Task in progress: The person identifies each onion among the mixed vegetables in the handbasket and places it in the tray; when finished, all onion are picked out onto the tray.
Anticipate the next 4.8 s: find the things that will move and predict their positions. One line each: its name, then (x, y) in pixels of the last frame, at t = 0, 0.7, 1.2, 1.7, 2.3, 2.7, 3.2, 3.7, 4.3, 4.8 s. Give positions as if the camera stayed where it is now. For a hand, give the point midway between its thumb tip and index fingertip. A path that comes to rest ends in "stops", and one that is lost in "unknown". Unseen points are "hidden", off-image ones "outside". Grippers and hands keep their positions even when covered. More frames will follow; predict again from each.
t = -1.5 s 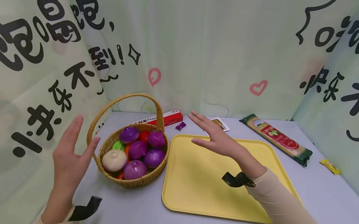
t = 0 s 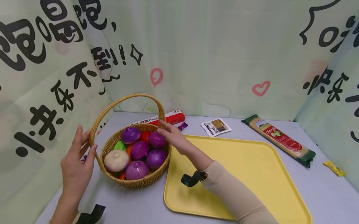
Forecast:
magenta-purple onion: (158, 140) (155, 140) (152, 140) (151, 142) (148, 145) (148, 145) (148, 145) (158, 137) (169, 135) (182, 135)
right hand: (164, 124) (165, 125) (163, 129) (158, 138) (152, 143) (152, 145) (152, 144) (162, 137) (173, 135) (186, 135)

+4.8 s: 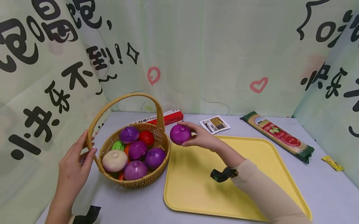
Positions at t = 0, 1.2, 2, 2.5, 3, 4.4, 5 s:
magenta-purple onion: (180, 134) (189, 134) (188, 140) (188, 141) (188, 143) stops
right hand: (184, 133) (194, 134) (194, 139) stops

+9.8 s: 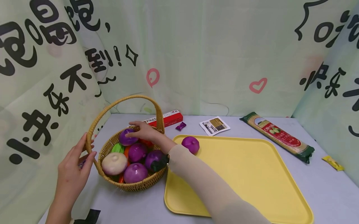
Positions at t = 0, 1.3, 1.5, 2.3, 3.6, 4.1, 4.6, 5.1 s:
dark violet onion: (128, 138) (125, 136) (125, 136) (125, 137) (123, 139) (127, 136) (132, 131) (137, 130)
right hand: (133, 129) (130, 134) (130, 134) (129, 135) (127, 140) (130, 136) (134, 130) (139, 129)

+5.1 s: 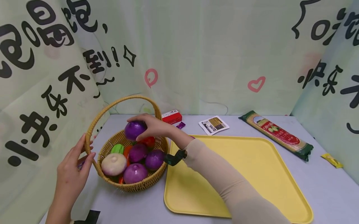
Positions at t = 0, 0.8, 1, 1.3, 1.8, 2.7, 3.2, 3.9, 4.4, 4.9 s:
dark violet onion: (136, 131) (151, 130) (156, 129) (166, 128) (183, 126) (200, 126) (206, 127) (214, 130) (217, 134) (217, 140)
right hand: (138, 130) (154, 130) (159, 128) (168, 127) (185, 125) (203, 125) (210, 126) (216, 129) (219, 133) (219, 139)

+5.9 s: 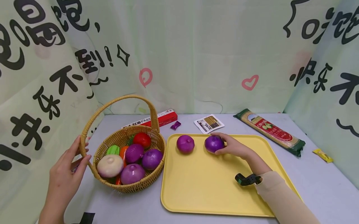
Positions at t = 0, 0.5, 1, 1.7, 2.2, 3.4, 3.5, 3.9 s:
right hand: (217, 142) (217, 142) (219, 140) (223, 133) (223, 131) (215, 128) (214, 128) (207, 128)

